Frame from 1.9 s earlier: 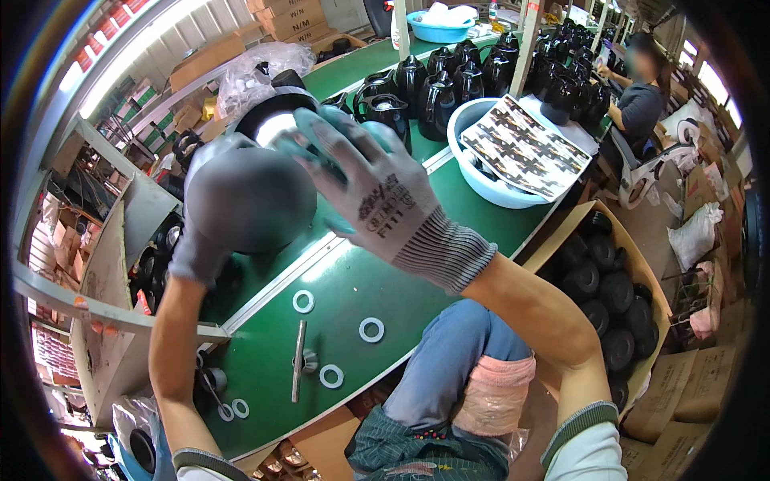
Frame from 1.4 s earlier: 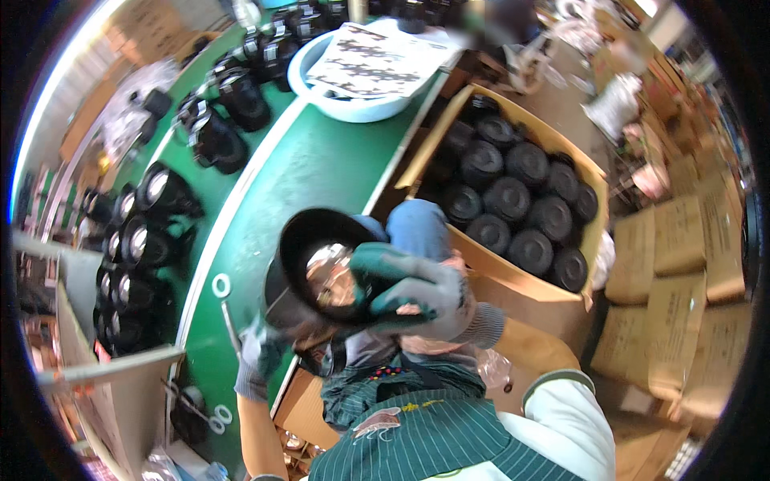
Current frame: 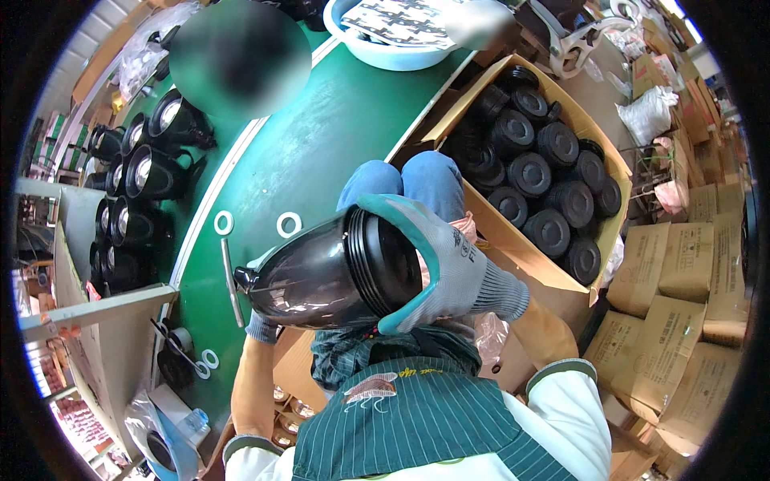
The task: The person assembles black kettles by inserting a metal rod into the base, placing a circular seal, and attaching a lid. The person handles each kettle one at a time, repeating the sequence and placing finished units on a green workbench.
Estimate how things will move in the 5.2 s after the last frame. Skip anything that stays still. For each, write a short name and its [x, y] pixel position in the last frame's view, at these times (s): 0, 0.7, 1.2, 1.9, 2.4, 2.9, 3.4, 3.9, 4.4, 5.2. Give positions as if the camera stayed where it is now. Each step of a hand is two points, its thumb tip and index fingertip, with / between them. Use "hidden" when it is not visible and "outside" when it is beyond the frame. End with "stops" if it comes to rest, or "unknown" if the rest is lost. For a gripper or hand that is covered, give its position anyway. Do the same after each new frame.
black kettle: [319, 274] [326, 278] [340, 266] [321, 263] [308, 253] [314, 279] [303, 287] [363, 256] [395, 289] [385, 308]
round black base cap: [391, 265] [401, 273] [427, 233] [397, 241] [381, 232] [381, 272] [346, 290] [446, 211] [400, 260] [383, 290]
metal T-handle wrench: [231, 281] [231, 281] [231, 281] [231, 281] [231, 281] [231, 281] [231, 281] [231, 281] [226, 279] [387, 248]
left hand: [265, 269]/[294, 257] [263, 247]/[303, 248] [277, 273]/[269, 238] [274, 263]/[261, 238] [260, 252]/[250, 228] [264, 281]/[260, 255] [269, 276]/[274, 251] [327, 285]/[304, 246] [237, 283]/[220, 281] [415, 285]/[366, 262]
right hand: [388, 336]/[370, 199] [399, 346]/[388, 221] [419, 233]/[404, 190] [375, 234]/[362, 171] [407, 287]/[397, 188] [386, 280]/[381, 169] [363, 346]/[336, 228] [466, 205]/[435, 179] [415, 294]/[381, 222] [371, 212]/[351, 200]

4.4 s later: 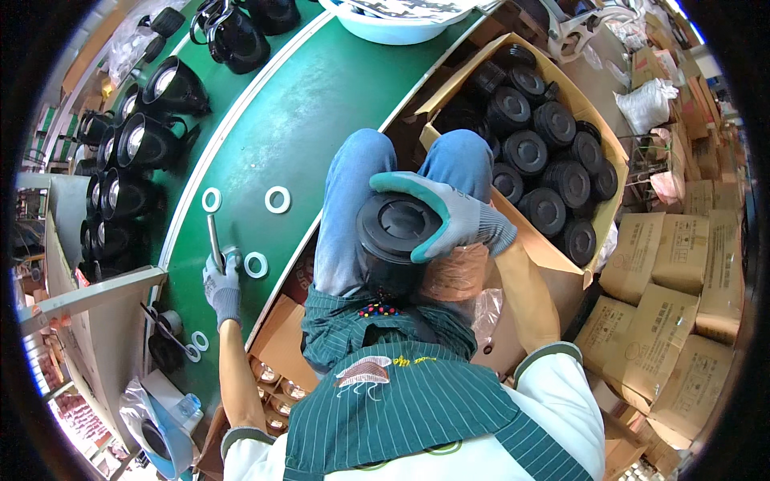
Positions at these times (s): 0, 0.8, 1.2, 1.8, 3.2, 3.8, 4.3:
black kettle: [395, 255] [384, 275] [378, 285] [378, 285] [237, 110] [207, 77] [210, 77]
black kettle: [176, 88] [176, 88] [176, 88] [176, 88] [170, 79] [116, 45] [214, 155]
round black base cap: [401, 224] [383, 255] [374, 270] [374, 270] hidden hidden hidden
metal T-handle wrench: [219, 250] [386, 206] [374, 257] [369, 239] [211, 253] stops
left hand: [230, 256]/[212, 254] [416, 251]/[366, 225] [349, 222]/[348, 184] [350, 163]/[364, 167] [186, 90]/[176, 74] [110, 72]/[102, 56] [213, 220]/[207, 199]
right hand: [416, 259]/[381, 184] [371, 175]/[351, 163] [453, 238]/[429, 239] [389, 332]/[381, 265] [257, 94]/[242, 112] [225, 62]/[224, 79] [244, 197]/[228, 173]

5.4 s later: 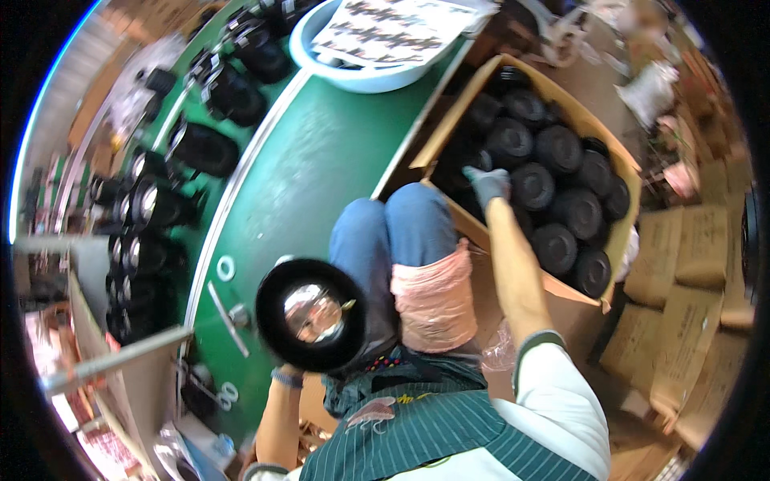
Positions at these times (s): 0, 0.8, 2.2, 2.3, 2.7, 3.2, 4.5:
black kettle: [312, 315] [303, 342] [309, 347] [306, 343] [303, 329] [311, 324] [421, 273]
round black base cap: hidden [349, 319] [365, 344] [367, 334] [377, 293] [383, 294] [405, 214]
left hand: [287, 317]/[298, 301] [265, 324]/[313, 309] [273, 324]/[300, 310] [265, 320]/[296, 310] [262, 339]/[251, 307] [271, 340]/[271, 314] [366, 365]/[352, 337]
right hand: [463, 169]/[490, 170] [357, 400]/[347, 349] [370, 411]/[290, 339] [366, 412]/[296, 318] [344, 366]/[329, 261] [365, 375]/[332, 283] [423, 233]/[396, 207]

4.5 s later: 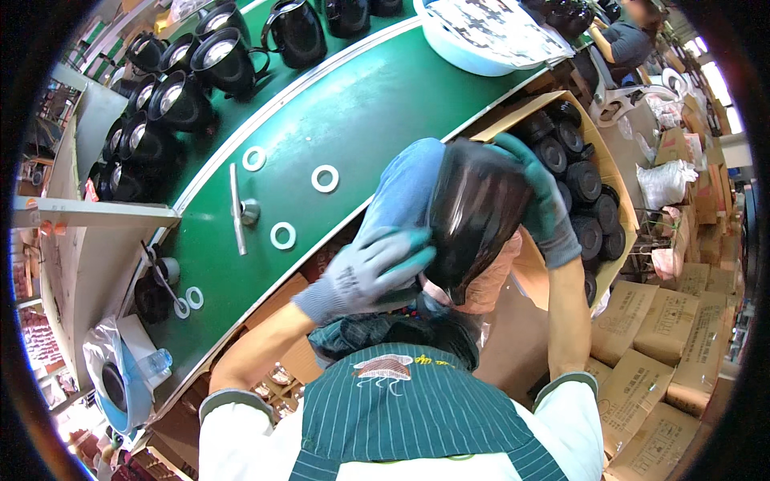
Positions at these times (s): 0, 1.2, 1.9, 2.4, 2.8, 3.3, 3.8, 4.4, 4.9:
black kettle: [472, 219] hidden [416, 295] [416, 295] [416, 295] [430, 216] [321, 73] [313, 24] [313, 24]
black kettle: [226, 63] [226, 63] [226, 63] [226, 63] [226, 63] [226, 63] [226, 63] [233, 57] [279, 107]
round black base cap: [496, 156] hidden [421, 271] [421, 271] [421, 271] [451, 192] hidden hidden hidden
metal T-handle wrench: [242, 210] [424, 191] [446, 246] [426, 234] [427, 224] [239, 191] stops
left hand: [395, 286]/[406, 245] [462, 250]/[423, 204] [434, 237]/[434, 176] [453, 182]/[471, 175] [434, 162]/[434, 173] [249, 209]/[226, 201] [317, 90]/[298, 63] [224, 85]/[219, 65] [264, 154]/[261, 124]
right hand: [522, 168]/[496, 146] [407, 164]/[380, 163] [486, 208]/[457, 200] [445, 341]/[454, 321] [436, 314]/[442, 252] [443, 243]/[451, 180] [376, 64]/[343, 83] [326, 42]/[311, 60] [311, 152]/[292, 118]

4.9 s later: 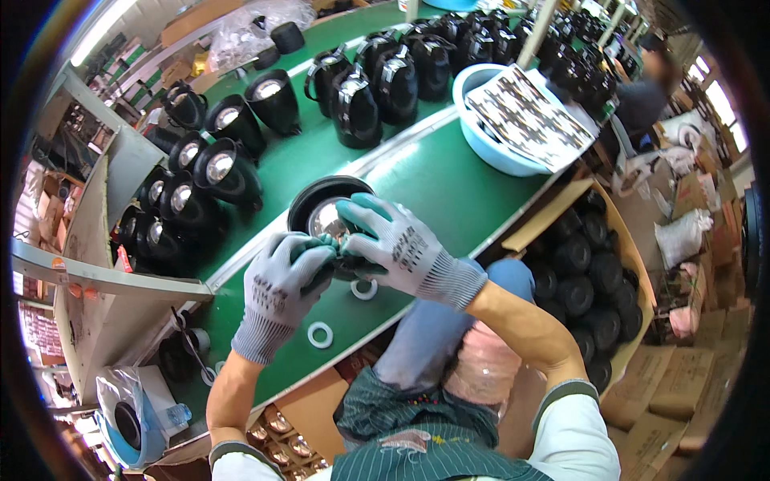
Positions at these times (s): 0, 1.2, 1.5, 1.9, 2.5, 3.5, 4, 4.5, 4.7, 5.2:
black kettle: [333, 222] [365, 319] [378, 320] [388, 347] [421, 347] [412, 354] [405, 363] [417, 337] [408, 350] [402, 352]
round black base cap: hidden hidden [526, 289] [471, 360] [498, 333] [505, 351] [481, 376] [503, 335] [482, 339] [497, 351]
left hand: [320, 275]/[320, 248] [356, 335]/[355, 310] [370, 329]/[373, 306] [342, 330]/[364, 324] [359, 334]/[359, 311] [359, 335]/[358, 308] [378, 338]/[400, 316] [372, 321]/[372, 296] [357, 328]/[358, 315] [344, 328]/[348, 305]
right hand: [364, 272]/[348, 238] [525, 289]/[557, 258] [513, 339]/[542, 269] [465, 423]/[471, 348] [479, 377]/[491, 292] [502, 378]/[503, 295] [439, 426]/[465, 348] [495, 326]/[492, 281] [476, 318]/[469, 279] [463, 402]/[488, 304]

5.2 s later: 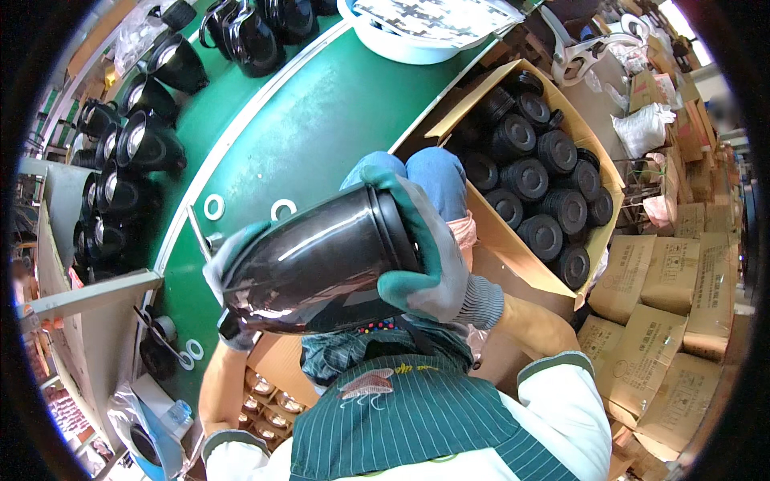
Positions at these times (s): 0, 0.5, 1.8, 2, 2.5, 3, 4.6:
black kettle: [315, 265] [320, 280] [306, 266] [335, 265] [418, 265] [387, 296] [373, 306]
round black base cap: [398, 231] [402, 241] [396, 230] [394, 237] [389, 253] [384, 268] [384, 296]
metal T-handle wrench: [202, 238] [202, 238] [202, 238] [202, 238] [202, 238] [197, 251] [404, 284]
left hand: [260, 257]/[260, 233] [282, 269]/[281, 238] [255, 270]/[245, 229] [288, 275]/[283, 227] [337, 330]/[339, 216] [204, 260]/[191, 254] [445, 228]/[453, 219]
right hand: [368, 304]/[377, 177] [392, 314]/[338, 203] [394, 263]/[379, 209] [402, 234]/[385, 206] [466, 229]/[443, 205] [380, 283]/[384, 216] [391, 384]/[405, 369]

